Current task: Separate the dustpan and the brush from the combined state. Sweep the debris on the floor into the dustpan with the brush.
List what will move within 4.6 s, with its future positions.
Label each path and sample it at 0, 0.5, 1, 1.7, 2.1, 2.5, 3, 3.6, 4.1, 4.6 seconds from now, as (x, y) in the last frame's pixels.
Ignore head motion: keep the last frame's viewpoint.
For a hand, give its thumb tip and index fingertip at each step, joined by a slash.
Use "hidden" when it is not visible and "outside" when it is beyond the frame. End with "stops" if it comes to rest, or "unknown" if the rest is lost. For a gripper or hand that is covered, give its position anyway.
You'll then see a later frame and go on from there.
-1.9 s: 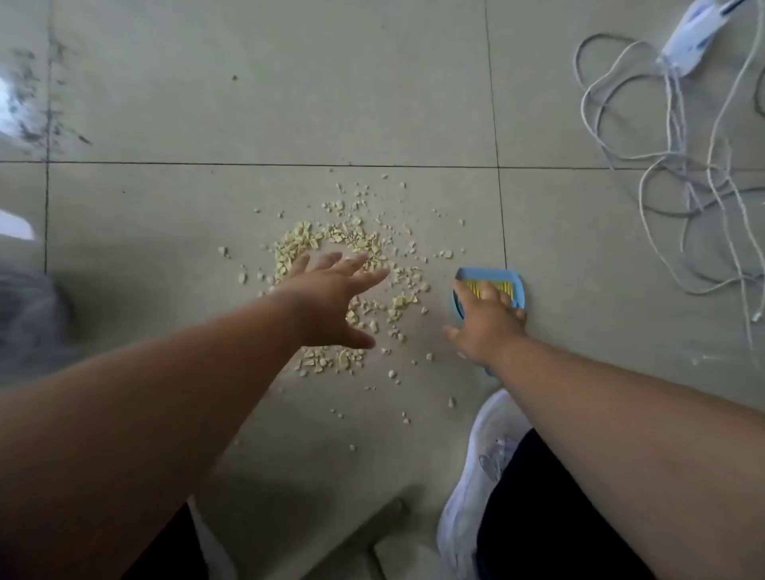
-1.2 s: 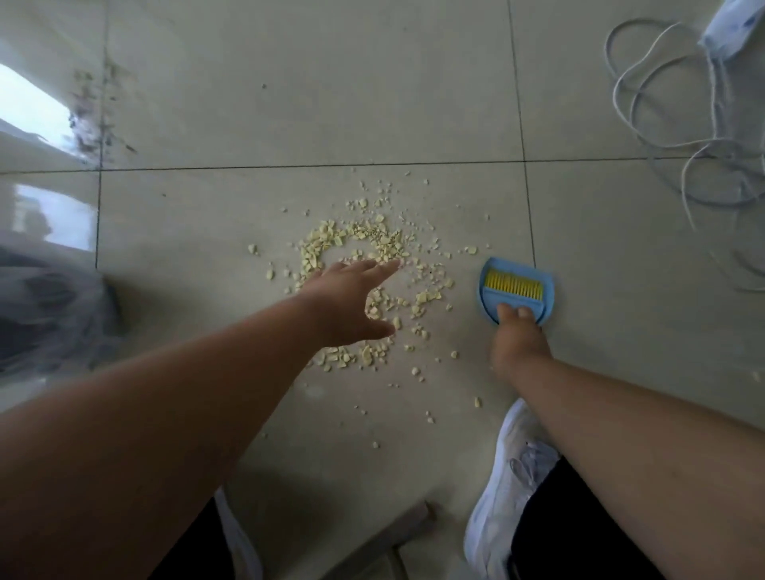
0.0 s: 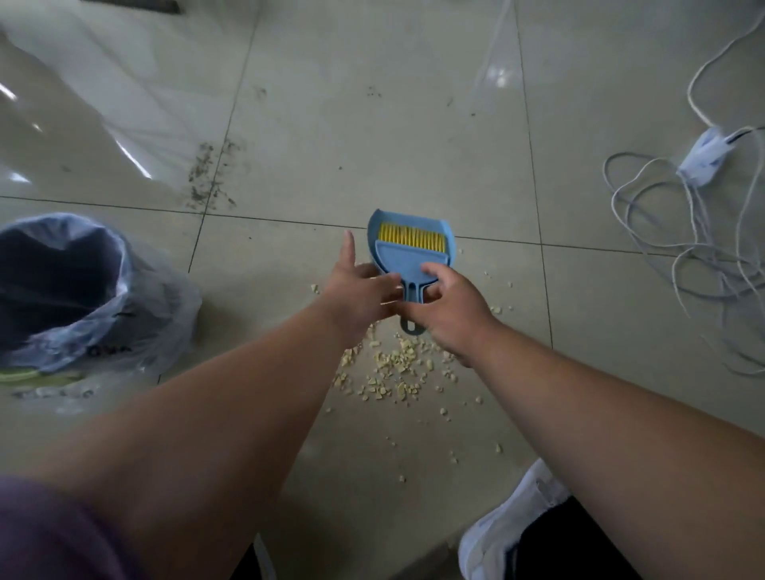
small blue dustpan: (411, 248) (364, 263) (340, 280) (269, 294) (238, 295) (252, 297) (268, 299) (319, 289) (294, 277) (312, 270)
blue hand brush with yellow bristles: (410, 252) (362, 267) (339, 286) (321, 301) (326, 308) (281, 352) (318, 356) (374, 345) (316, 333) (337, 316)
pile of pale yellow flake debris: (397, 349) (397, 349) (397, 349) (397, 349) (397, 349) (397, 349) (404, 315) (407, 318) (400, 315) (406, 313)
left hand: (398, 284)/(357, 239) (346, 295)/(337, 259) (336, 312)/(343, 274) (240, 297)/(256, 287) (240, 331)/(238, 324) unknown
right hand: (391, 305)/(426, 263) (345, 347)/(363, 275) (330, 348)/(339, 322) (351, 308)/(347, 302) (348, 320)/(349, 314) (304, 355)/(306, 349) (343, 357)/(347, 351) (398, 350)/(401, 344) (341, 335)/(341, 332) (360, 321)/(356, 320)

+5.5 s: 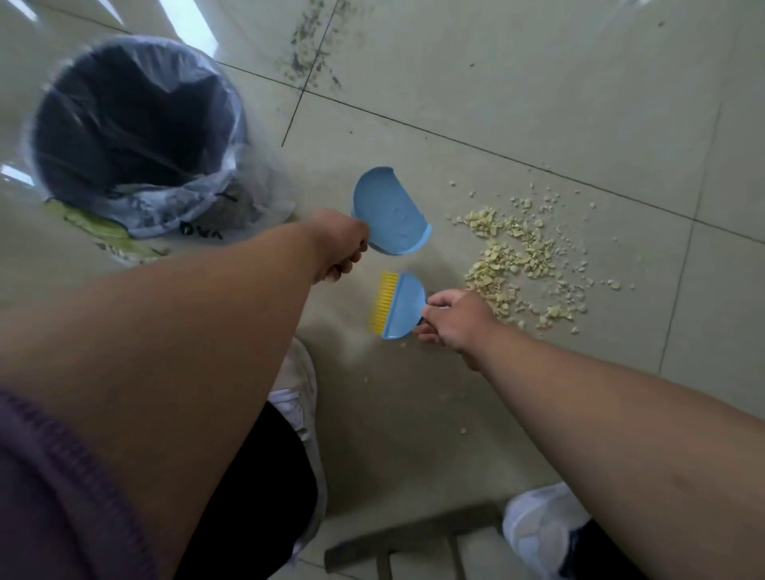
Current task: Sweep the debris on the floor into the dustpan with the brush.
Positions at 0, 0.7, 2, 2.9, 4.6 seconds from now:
small blue dustpan: (388, 213) (385, 238) (371, 251) (390, 267) (350, 244)
blue hand brush with yellow bristles: (398, 305) (460, 311) (474, 317) (479, 347) (403, 209)
pile of pale yellow flake debris: (514, 265) (512, 262) (512, 265) (512, 268) (501, 254)
left hand: (360, 242)/(363, 249) (351, 256)/(349, 264) (336, 266)/(337, 274) (350, 276)/(349, 285) (307, 264)/(315, 274)
right hand: (425, 313)/(423, 310) (488, 319)/(487, 313) (507, 321)/(503, 315) (510, 333)/(503, 331) (435, 213)/(433, 210)

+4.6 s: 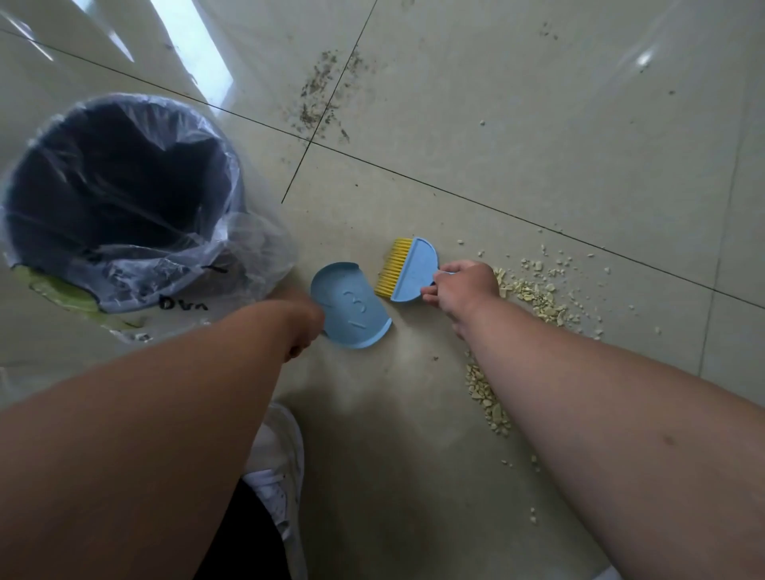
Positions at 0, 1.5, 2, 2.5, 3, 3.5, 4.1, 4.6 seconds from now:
small blue dustpan: (349, 306) (390, 300) (404, 300) (415, 285) (416, 292) (411, 293) (419, 291) (420, 291)
blue hand brush with yellow bristles: (408, 269) (514, 282) (559, 289) (652, 255) (565, 289) (536, 297) (536, 290) (556, 283)
pile of pale yellow flake debris: (514, 329) (515, 360) (529, 367) (541, 349) (548, 357) (537, 355) stops
left hand: (302, 327)/(309, 339) (348, 321)/(352, 328) (359, 318)/(367, 327) (378, 308)/(379, 322) (375, 312)/(380, 325) (370, 315)/(377, 326) (382, 310)/(383, 323) (380, 313)/(383, 325)
right hand: (441, 275)/(439, 272) (535, 312)/(531, 315) (577, 321)/(572, 319) (680, 264)/(677, 282) (574, 309)/(574, 315) (524, 321)/(523, 307) (503, 300)/(501, 289) (548, 296)/(554, 250)

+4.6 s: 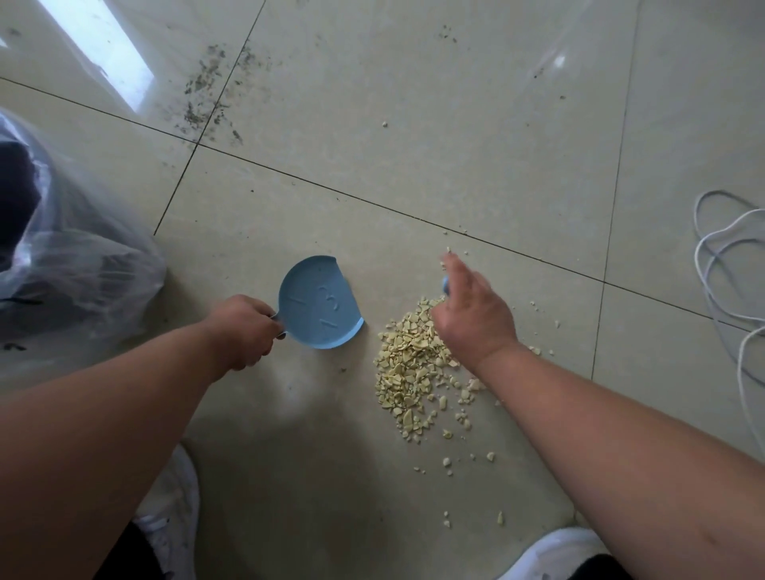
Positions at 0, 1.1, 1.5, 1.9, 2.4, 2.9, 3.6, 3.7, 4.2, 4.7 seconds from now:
small blue dustpan: (318, 303) (317, 301) (314, 301) (312, 302) (331, 310) (321, 307) (319, 307) (319, 307) (315, 312) (316, 313)
blue hand brush with yellow bristles: (449, 287) (572, 302) (506, 315) (570, 303) (522, 344) (529, 308) (451, 233) (441, 248) (434, 317) (476, 288)
pile of pale yellow flake debris: (415, 364) (415, 364) (438, 362) (437, 362) (440, 366) (436, 364) (429, 354) (428, 354) (423, 374) (427, 372)
left hand: (275, 329)/(278, 342) (273, 322)/(275, 338) (269, 322)/(272, 338) (269, 323)/(269, 339) (284, 330)/(284, 344) (268, 332)/(272, 344) (271, 331)/(275, 342) (272, 328)/(274, 340) (262, 334)/(267, 346) (259, 332)/(265, 346)
right hand: (444, 300)/(446, 254) (580, 312)/(574, 295) (524, 301)/(515, 292) (590, 295)/(579, 283) (538, 336)/(533, 325) (550, 302)/(545, 292) (463, 233)/(455, 223) (456, 251)/(445, 240) (455, 323)/(440, 309) (488, 299)/(481, 283)

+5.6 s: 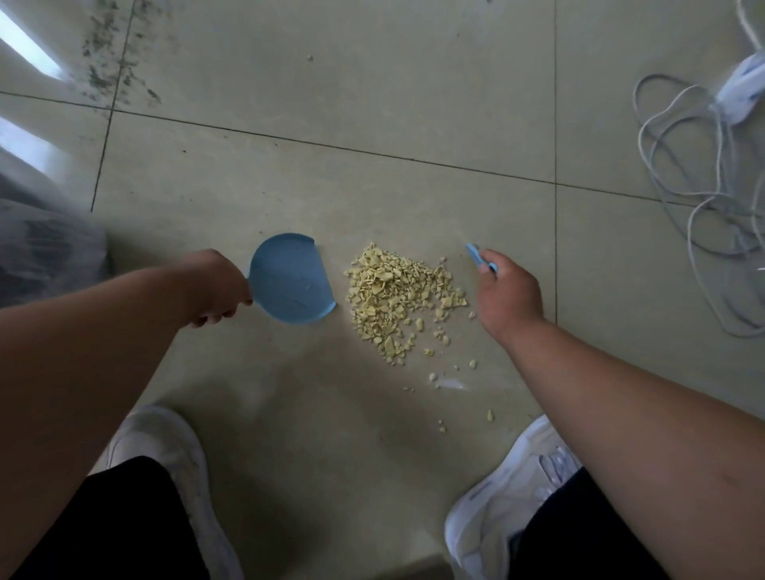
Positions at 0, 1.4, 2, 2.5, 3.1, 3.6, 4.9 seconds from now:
small blue dustpan: (289, 279) (297, 295) (291, 300) (296, 292) (298, 299) (293, 305) (283, 299)
blue hand brush with yellow bristles: (477, 257) (449, 306) (499, 362) (504, 357) (508, 417) (444, 379) (413, 341)
left hand: (243, 300)/(240, 311) (249, 312)/(231, 322) (239, 313)/(236, 324) (248, 306)/(245, 319) (250, 310)/(245, 324) (243, 315)/(240, 329) (231, 311)/(233, 323)
right hand: (485, 266)/(483, 253) (467, 307)/(463, 292) (507, 368)/(496, 366) (531, 353)/(519, 362) (518, 412)/(515, 423) (465, 381)/(454, 379) (436, 352)/(431, 347)

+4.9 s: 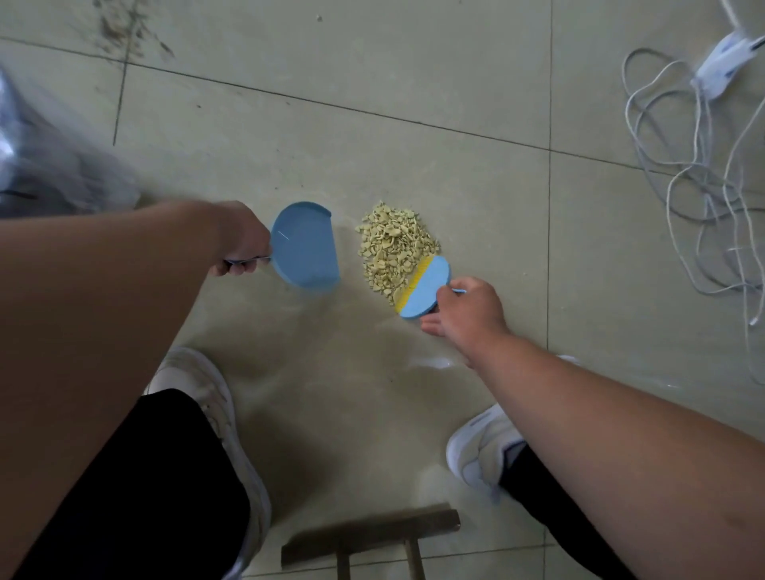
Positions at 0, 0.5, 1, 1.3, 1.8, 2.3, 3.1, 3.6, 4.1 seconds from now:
small blue dustpan: (304, 246) (290, 250) (267, 237) (241, 261) (265, 271) (260, 274) (255, 280) (266, 282) (257, 284)
blue hand brush with yellow bristles: (423, 286) (406, 311) (369, 280) (322, 275) (393, 267) (378, 292) (331, 250) (398, 225) (331, 238)
left hand: (256, 256)/(258, 268) (245, 271)/(242, 280) (221, 258)/(212, 273) (193, 276)/(175, 287) (219, 271)/(210, 287) (212, 278)/(191, 295) (202, 285)/(184, 300) (215, 287)/(201, 300) (199, 293)/(193, 302)
right hand: (444, 295)/(439, 291) (430, 296)/(427, 294) (399, 273)/(401, 271) (351, 273)/(350, 272) (420, 267)/(419, 266) (407, 285)/(405, 287) (358, 238)/(356, 241) (429, 241)/(424, 259) (360, 243)/(363, 257)

